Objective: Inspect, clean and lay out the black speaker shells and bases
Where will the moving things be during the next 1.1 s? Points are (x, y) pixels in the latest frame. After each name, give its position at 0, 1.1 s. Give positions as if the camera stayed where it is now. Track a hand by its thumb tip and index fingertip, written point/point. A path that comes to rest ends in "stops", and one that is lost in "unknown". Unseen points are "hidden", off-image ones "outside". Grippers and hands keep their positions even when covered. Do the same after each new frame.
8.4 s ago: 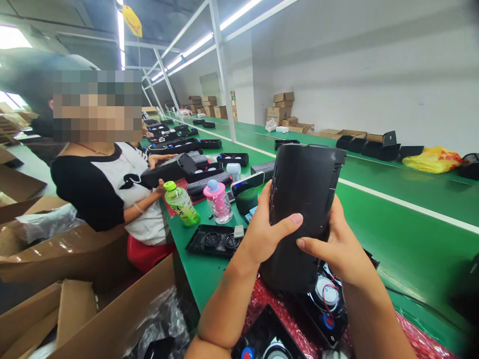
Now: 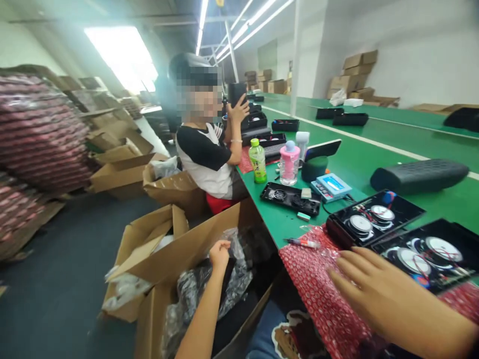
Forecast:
left hand: (230, 239)/(228, 239) (228, 279)/(221, 276)
right hand: (328, 290)/(317, 281) (286, 287)/(286, 284)

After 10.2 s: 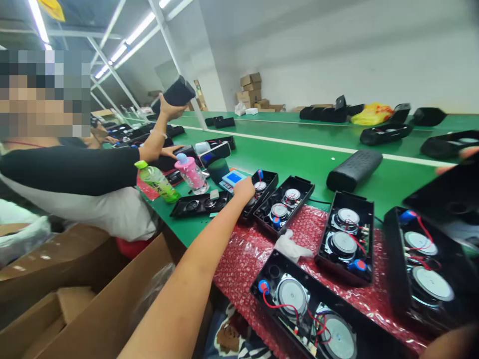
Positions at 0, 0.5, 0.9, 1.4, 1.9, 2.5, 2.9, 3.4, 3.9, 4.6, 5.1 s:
black patterned speaker shell: hidden outside (308, 165) (258, 173) (249, 199) (249, 198) (250, 197) (249, 197) (248, 197) (257, 189) (254, 195)
left hand: (256, 186)/(250, 183) (256, 186)/(251, 183) (244, 179)/(242, 178) (236, 219)/(224, 195) (238, 216)/(235, 200) (236, 214)/(235, 201) (236, 213)/(235, 201) (235, 212)/(236, 202) (233, 213)/(232, 200) (261, 198)/(254, 179) (261, 202)/(255, 183)

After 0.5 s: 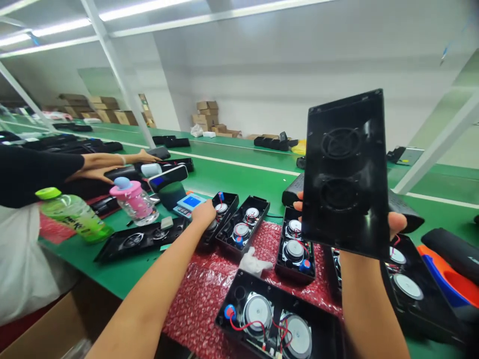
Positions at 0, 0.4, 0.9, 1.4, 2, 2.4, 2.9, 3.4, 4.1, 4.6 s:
black patterned speaker shell: (346, 175) (262, 189) (220, 197) (211, 224) (211, 223) (211, 222) (211, 222) (210, 222) (218, 213) (215, 219)
left hand: (218, 210)/(212, 207) (205, 204)/(202, 203) (196, 248)/(181, 223) (199, 245)/(195, 228) (196, 243)/(195, 229) (196, 242)/(195, 229) (195, 241)/(195, 229) (193, 243)/(191, 228) (224, 222)/(216, 203) (224, 225)/(216, 207)

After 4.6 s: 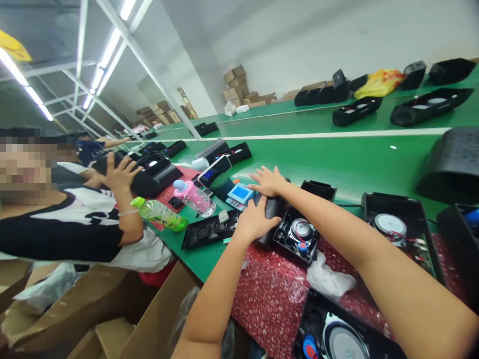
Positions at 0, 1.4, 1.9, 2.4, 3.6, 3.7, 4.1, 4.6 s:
black patterned speaker shell: hidden outside outside outside (219, 326) (203, 348) (161, 334) (169, 330)

